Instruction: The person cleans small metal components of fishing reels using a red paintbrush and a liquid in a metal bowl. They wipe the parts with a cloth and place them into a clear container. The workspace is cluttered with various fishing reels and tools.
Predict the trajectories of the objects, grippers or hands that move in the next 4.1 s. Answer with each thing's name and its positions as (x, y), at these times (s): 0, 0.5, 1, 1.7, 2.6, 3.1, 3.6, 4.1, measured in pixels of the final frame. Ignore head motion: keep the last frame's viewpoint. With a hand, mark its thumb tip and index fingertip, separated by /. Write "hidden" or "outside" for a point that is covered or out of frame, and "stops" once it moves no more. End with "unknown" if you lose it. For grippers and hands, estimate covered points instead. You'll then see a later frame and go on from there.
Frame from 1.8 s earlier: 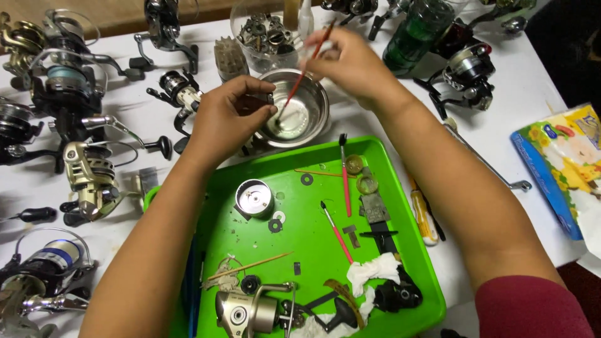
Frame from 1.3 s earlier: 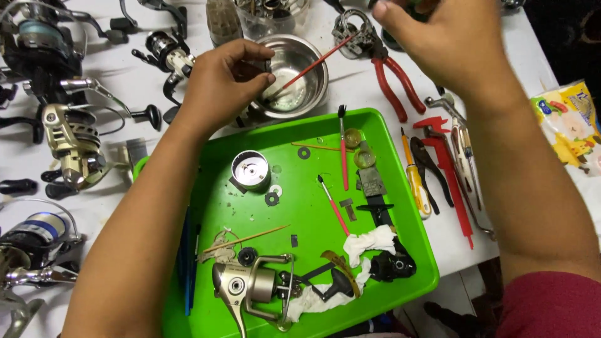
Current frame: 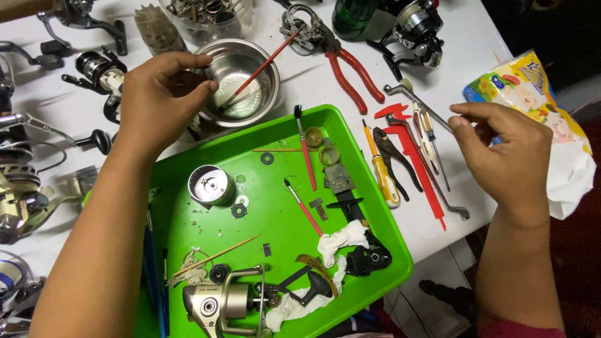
thin wooden stick: (217, 255) (217, 255) (217, 255) (217, 255) (247, 11) (250, 32) (254, 39) (249, 39)
right hand: (458, 116)/(456, 106) (461, 156)/(455, 147) (407, 163)/(401, 161) (247, 238)/(254, 246) (214, 41)/(221, 32) (218, 55)/(222, 47) (221, 59)/(227, 49) (217, 61)/(220, 52)

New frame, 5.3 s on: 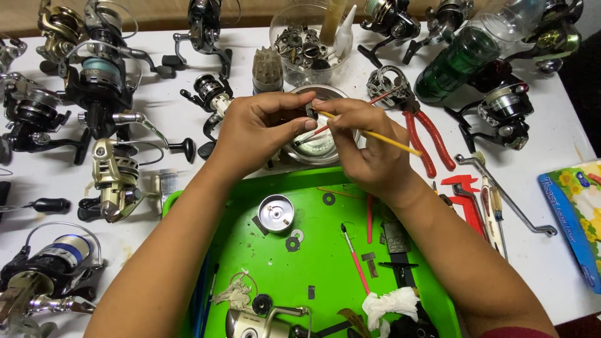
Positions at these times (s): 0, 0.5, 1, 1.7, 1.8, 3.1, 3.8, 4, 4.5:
thin wooden stick: (369, 133) (365, 129) (383, 110) (377, 112) (375, 114) (372, 119) (364, 136) (364, 133) (366, 116)
right hand: (326, 120)/(332, 126) (323, 119)/(330, 125) (343, 109)/(347, 111) (339, 113)/(347, 113) (339, 115)/(346, 114) (326, 119)/(334, 123) (322, 122)/(327, 129) (322, 120)/(328, 128) (327, 120)/(334, 123)

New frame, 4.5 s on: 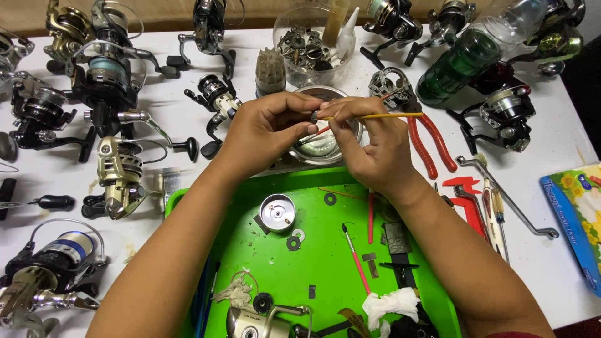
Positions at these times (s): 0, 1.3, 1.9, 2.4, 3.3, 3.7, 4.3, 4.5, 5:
thin wooden stick: (368, 116) (380, 117) (376, 115) (380, 105) (384, 113) (382, 111) (376, 118) stops
left hand: (314, 129)/(316, 106) (315, 129)/(316, 104) (315, 129)/(318, 105) (317, 130)/(321, 107) (316, 129)/(314, 103) (315, 128)/(313, 93) (317, 128)/(314, 86) stops
right hand: (329, 120)/(336, 123) (341, 116)/(349, 117) (334, 115)/(343, 119) (341, 113)/(348, 114) (345, 114)/(352, 116) (343, 114)/(349, 113) (336, 118)/(344, 118) stops

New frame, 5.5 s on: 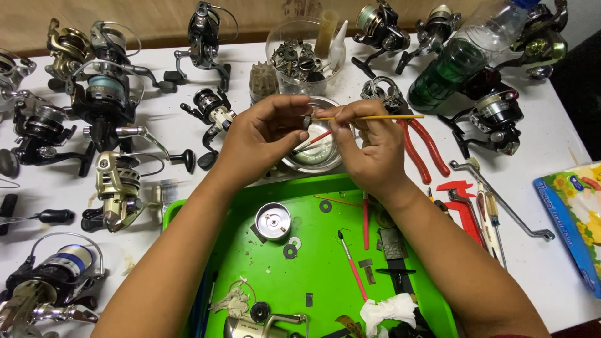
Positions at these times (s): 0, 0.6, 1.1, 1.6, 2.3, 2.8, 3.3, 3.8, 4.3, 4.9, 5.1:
small dark metal ring part: (307, 121) (307, 124) (306, 124) (300, 121) (298, 117) (295, 111) (263, 83) (232, 67) (286, 102) (297, 108) (294, 96)
thin wooden stick: (368, 117) (363, 123) (359, 127) (411, 66) (319, 274) stops
stained off-white cloth: hidden hidden hidden hidden (269, 169) (269, 169) (269, 169) (258, 147) (300, 117) (313, 118) (324, 108)
left hand: (307, 137)/(306, 102) (308, 137)/(308, 102) (308, 136)/(308, 103) (302, 131)/(305, 113) (303, 126)/(301, 108) (298, 120)/(299, 107) (258, 91)/(262, 75) (234, 78)/(226, 53) (291, 114)/(278, 87) (298, 119)/(291, 92) (294, 104)/(294, 82)
right hand: (333, 121)/(339, 122) (327, 125)/(333, 126) (320, 126)/(326, 129) (370, 82)/(377, 72) (364, 277)/(352, 260) (378, 289)/(364, 275) (320, 144)/(314, 132) (263, 139)/(272, 138) (308, 112)/(297, 98) (306, 106)/(302, 102) (320, 94)/(317, 85)

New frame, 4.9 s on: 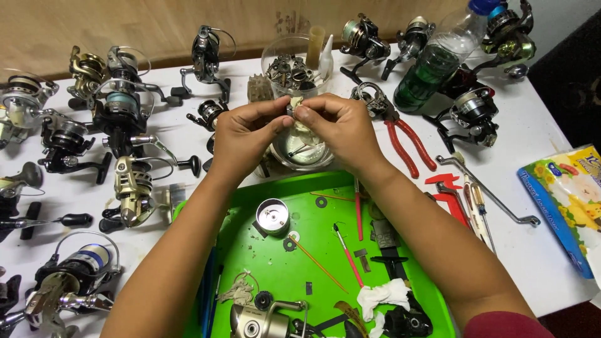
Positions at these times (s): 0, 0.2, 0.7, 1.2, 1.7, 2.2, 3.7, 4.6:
stained off-white cloth: (300, 115) (309, 105) (299, 113) (306, 117) (303, 127) (286, 103) (288, 100) (291, 106)
left hand: (290, 119)/(283, 97) (287, 107)/(286, 88) (293, 116)/(288, 94) (289, 114)/(286, 93) (293, 117)/(290, 97) (288, 113)/(282, 92) stops
right hand: (296, 107)/(293, 104) (308, 96)/(305, 89) (296, 111)/(294, 105) (297, 102)/(298, 96) (298, 112)/(300, 100) (290, 116)/(285, 109) (290, 109)/(292, 96) (294, 111)/(295, 97)

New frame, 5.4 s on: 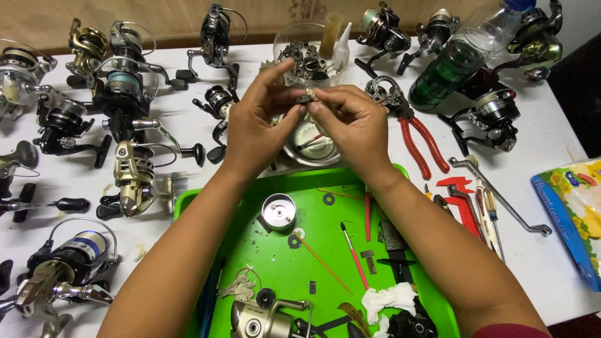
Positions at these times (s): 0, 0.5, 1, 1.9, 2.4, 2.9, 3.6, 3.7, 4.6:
small dark metal ring part: (305, 99) (303, 102) (298, 105) (300, 98) (286, 91) (299, 105) (297, 107) (296, 105) (307, 113)
stained off-white cloth: (314, 98) (311, 96) (305, 104) (313, 109) (320, 106) (318, 119) (313, 123) (310, 125) (317, 119)
left hand: (304, 109)/(289, 62) (305, 111)/(278, 51) (301, 113)/(278, 52) (306, 106)/(297, 76) (282, 94)/(286, 74) (301, 115)/(301, 93) (297, 109)/(298, 98) (297, 110)/(298, 99) (304, 118)/(306, 97)
right hand: (312, 105)/(314, 91) (311, 106)/(311, 91) (306, 113)/(303, 101) (309, 107)/(307, 99) (321, 100)/(320, 84) (306, 115)/(303, 104) (305, 120)/(301, 110) (307, 119)/(300, 112) (312, 115)/(314, 105)

